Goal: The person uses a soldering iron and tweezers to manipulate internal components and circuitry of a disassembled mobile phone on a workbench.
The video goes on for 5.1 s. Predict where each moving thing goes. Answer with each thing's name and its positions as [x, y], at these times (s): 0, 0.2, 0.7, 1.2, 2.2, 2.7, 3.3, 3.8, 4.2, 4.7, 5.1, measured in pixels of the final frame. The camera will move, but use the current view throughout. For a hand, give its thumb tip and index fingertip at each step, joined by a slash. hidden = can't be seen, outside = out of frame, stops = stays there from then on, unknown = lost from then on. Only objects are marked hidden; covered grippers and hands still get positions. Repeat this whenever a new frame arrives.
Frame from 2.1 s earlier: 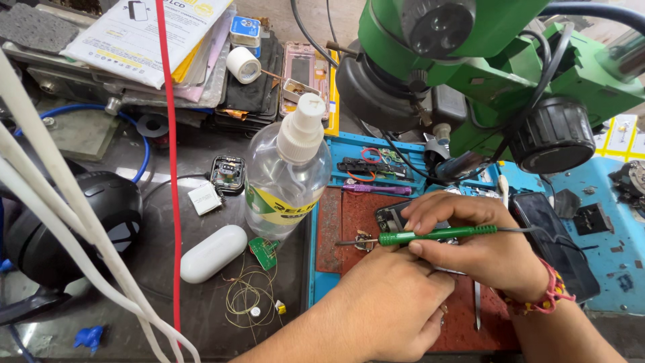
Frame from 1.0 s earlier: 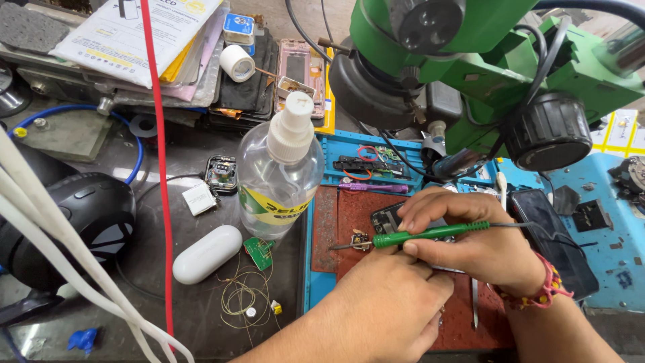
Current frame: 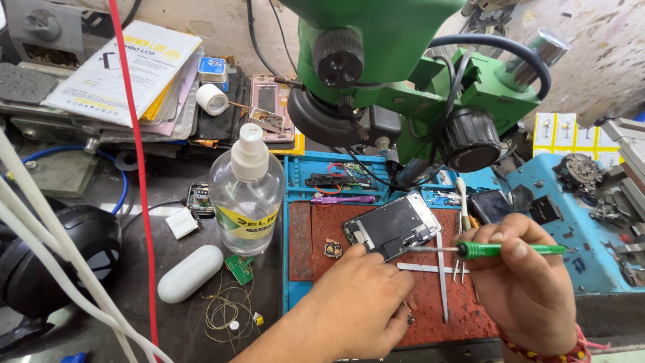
green-handled soldering iron: [488, 250] [477, 222] [441, 213] [438, 200] [439, 197] [439, 196] [439, 195] [457, 205] [537, 326] outside outside
right hand: [514, 241]/[504, 251] [493, 230]/[495, 233] [447, 214]/[463, 222] [442, 198]/[456, 210] unknown

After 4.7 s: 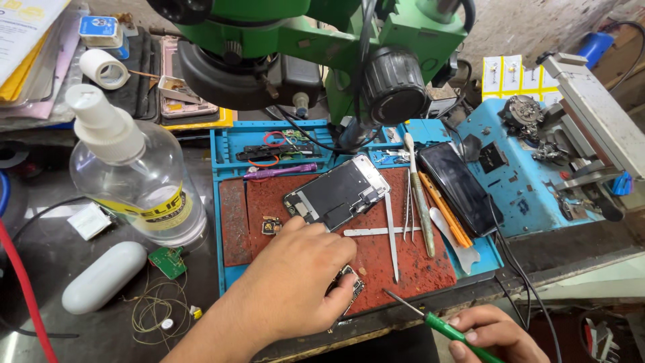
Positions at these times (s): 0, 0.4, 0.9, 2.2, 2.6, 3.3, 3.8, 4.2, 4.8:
green-handled soldering iron: [450, 332] [448, 332] [453, 325] [471, 332] [481, 326] [456, 340] [480, 324] [469, 340] [454, 343]
right hand: [454, 338]/[469, 337] [451, 336]/[470, 339] [460, 331]/[469, 336] [482, 331]/[477, 329] [500, 314]/[486, 327] [466, 362]/[468, 352] [503, 315]/[488, 321] [484, 358]/[486, 347] outside

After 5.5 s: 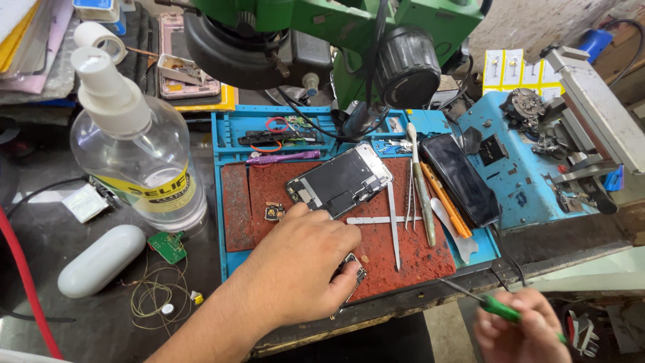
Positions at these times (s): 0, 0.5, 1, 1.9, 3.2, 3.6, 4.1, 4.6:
green-handled soldering iron: [506, 312] [456, 307] [454, 334] [459, 289] [473, 315] [490, 313] [496, 313] [498, 320]
right hand: [495, 314]/[490, 309] [460, 318]/[464, 313] outside [476, 280]/[471, 290] [477, 322]/[490, 327] [498, 311]/[512, 317] [502, 315]/[518, 320] [504, 326]/[521, 337]

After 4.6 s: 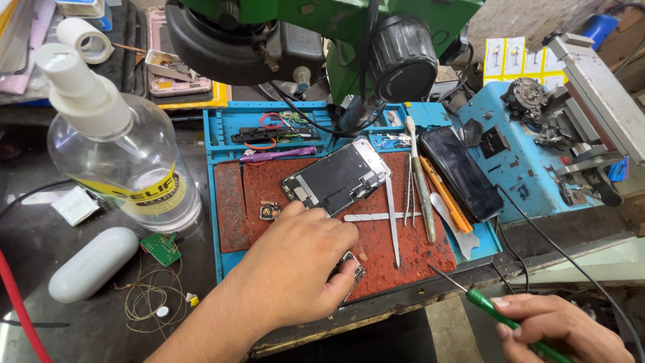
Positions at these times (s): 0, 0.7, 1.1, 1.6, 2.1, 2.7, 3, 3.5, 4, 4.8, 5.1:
green-handled soldering iron: [500, 316] [431, 240] [371, 161] [358, 152] [358, 150] [360, 148] [360, 147] [359, 147] [361, 148] [385, 141] [380, 131]
right hand: [506, 322]/[523, 333] [441, 255]/[459, 251] [375, 174]/[396, 173] [361, 168]/[382, 166] [362, 166]/[382, 169] [362, 166]/[382, 169] [362, 164]/[382, 169] [363, 162]/[383, 169] [364, 164]/[385, 168] [394, 150]/[417, 153] [383, 137]/[405, 143]

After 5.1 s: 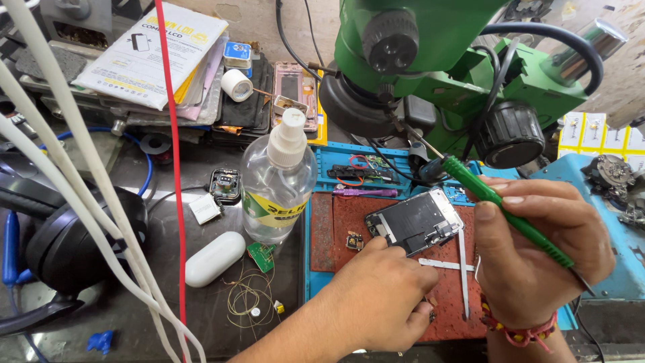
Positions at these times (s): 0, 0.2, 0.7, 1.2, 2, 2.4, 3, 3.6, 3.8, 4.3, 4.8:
green-handled soldering iron: [484, 193] [480, 191] [482, 189] [486, 188] [484, 189] [483, 189] [485, 187] [484, 186] [484, 186] [491, 188] [497, 250]
right hand: [485, 198]/[508, 206] [481, 198]/[503, 204] [483, 195]/[504, 201] [486, 198]/[508, 203] [487, 195]/[508, 203] [485, 194]/[506, 203] [488, 196]/[508, 202] [486, 194]/[506, 200] [486, 192]/[507, 201] [493, 198]/[515, 205] [531, 259]/[524, 257]

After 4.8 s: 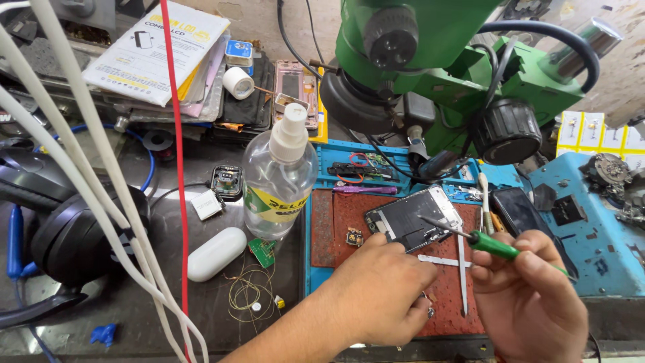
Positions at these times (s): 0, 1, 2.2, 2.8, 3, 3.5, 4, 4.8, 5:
green-handled soldering iron: [498, 248] [406, 233] [517, 257] outside outside outside outside outside outside
right hand: [531, 257]/[525, 255] [420, 239]/[423, 229] [521, 268]/[525, 261] outside outside outside outside outside outside

